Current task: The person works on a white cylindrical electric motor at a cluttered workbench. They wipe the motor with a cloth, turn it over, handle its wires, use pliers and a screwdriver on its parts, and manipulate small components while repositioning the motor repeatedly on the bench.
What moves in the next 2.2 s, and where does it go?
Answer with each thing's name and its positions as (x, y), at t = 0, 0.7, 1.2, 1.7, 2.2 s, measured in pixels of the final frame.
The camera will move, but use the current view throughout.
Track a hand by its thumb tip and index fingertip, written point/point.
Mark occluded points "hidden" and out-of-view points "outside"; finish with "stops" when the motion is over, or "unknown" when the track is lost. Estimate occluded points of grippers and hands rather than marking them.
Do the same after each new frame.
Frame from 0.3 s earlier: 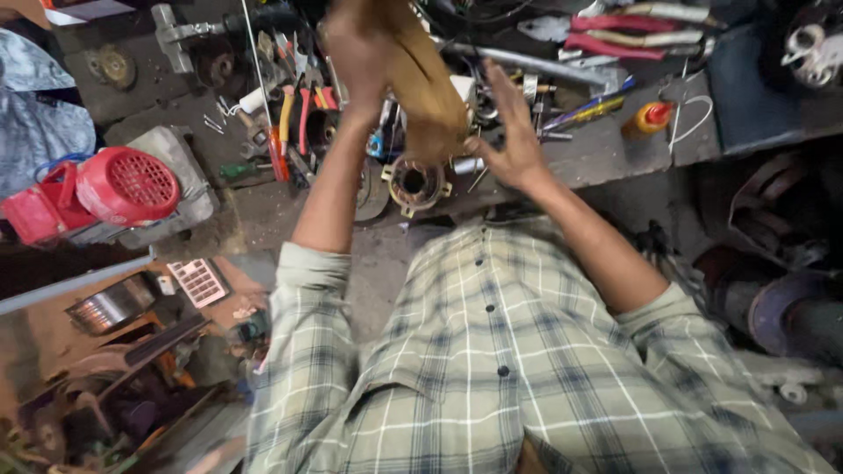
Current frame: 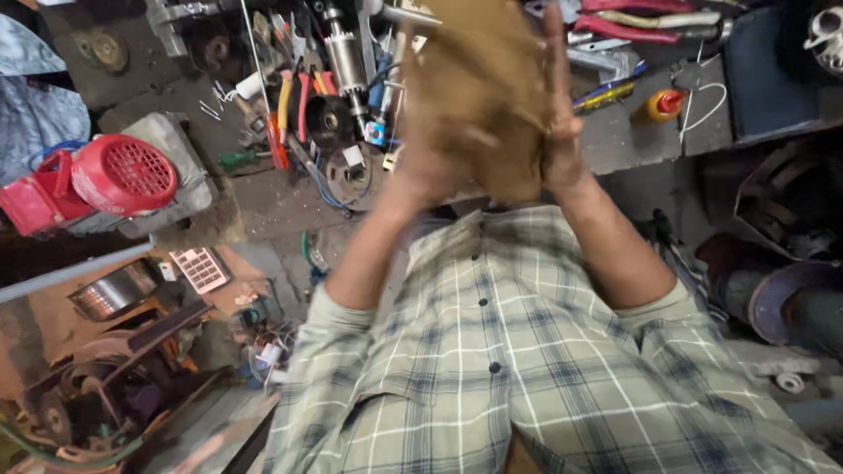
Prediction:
brown cloth rag: (482, 100) (509, 40) (502, 146) (501, 124) hidden
left hand: (484, 110)/(474, 45) (480, 115)/(410, 54) (469, 119)/(407, 52) (442, 110)/(393, 60) (464, 125)/(415, 54)
right hand: (565, 121)/(559, 29) (481, 82)/(487, 51) (512, 146)/(527, 111) (522, 107)/(511, 90) unknown

